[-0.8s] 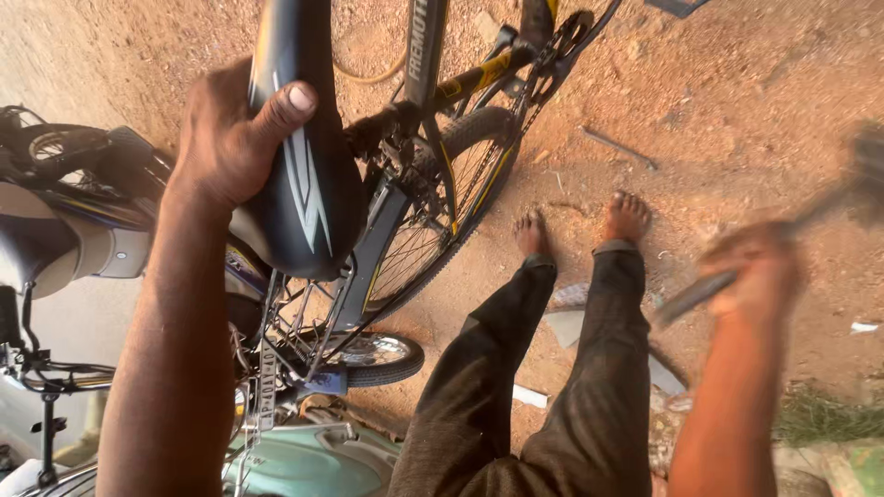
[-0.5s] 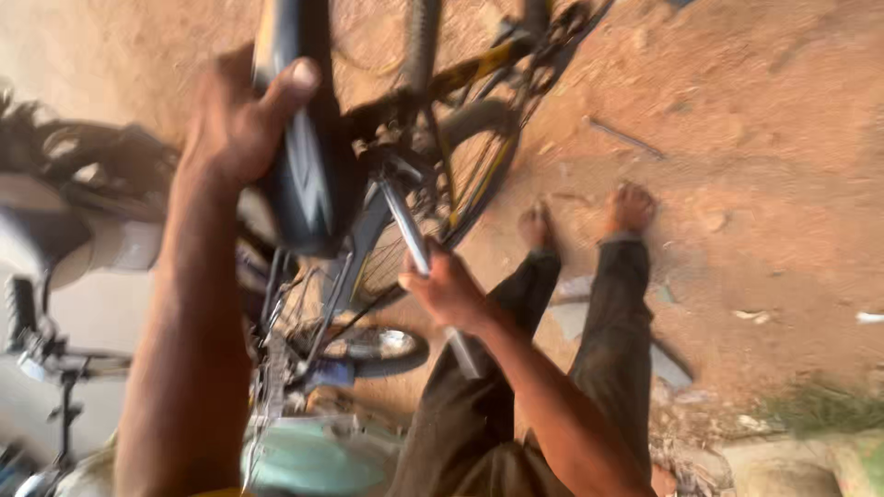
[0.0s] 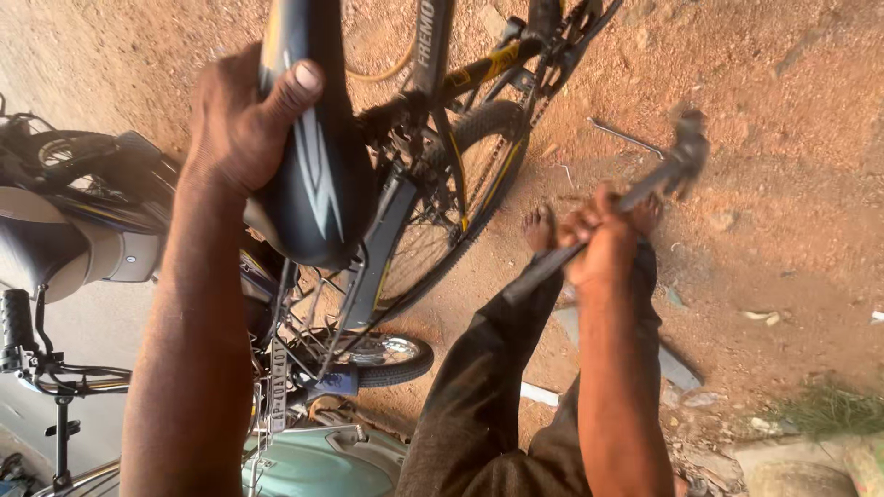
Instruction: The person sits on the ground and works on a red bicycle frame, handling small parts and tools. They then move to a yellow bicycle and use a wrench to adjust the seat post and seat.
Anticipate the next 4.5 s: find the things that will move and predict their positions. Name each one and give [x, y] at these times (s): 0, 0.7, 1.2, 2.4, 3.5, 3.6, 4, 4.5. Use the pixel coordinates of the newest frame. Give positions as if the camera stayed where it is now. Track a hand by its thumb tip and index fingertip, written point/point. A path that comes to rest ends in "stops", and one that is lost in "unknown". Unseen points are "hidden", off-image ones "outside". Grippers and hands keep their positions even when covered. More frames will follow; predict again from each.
claw hammer with steel handle: [628, 202] [786, 208] [583, 195] [548, 215] [489, 195] [541, 204] [661, 177] [592, 95]
yellow and black bicycle: [414, 116] [411, 113] [408, 120] [415, 112] [410, 112] [406, 121] [405, 108] [421, 96]
left hand: [305, 78]/[287, 92] [309, 90]/[291, 98] [291, 93]/[287, 99] [298, 97]/[286, 104] [307, 109]/[292, 92] [313, 106]/[292, 115] [253, 69]/[262, 75] [260, 85]/[269, 112]
right hand: [602, 187]/[598, 210] [695, 173]/[695, 172] [542, 219]/[551, 219] [518, 231]/[529, 218] [469, 231]/[479, 202] [515, 227]/[527, 217] [648, 153]/[645, 167] [567, 118]/[561, 115]

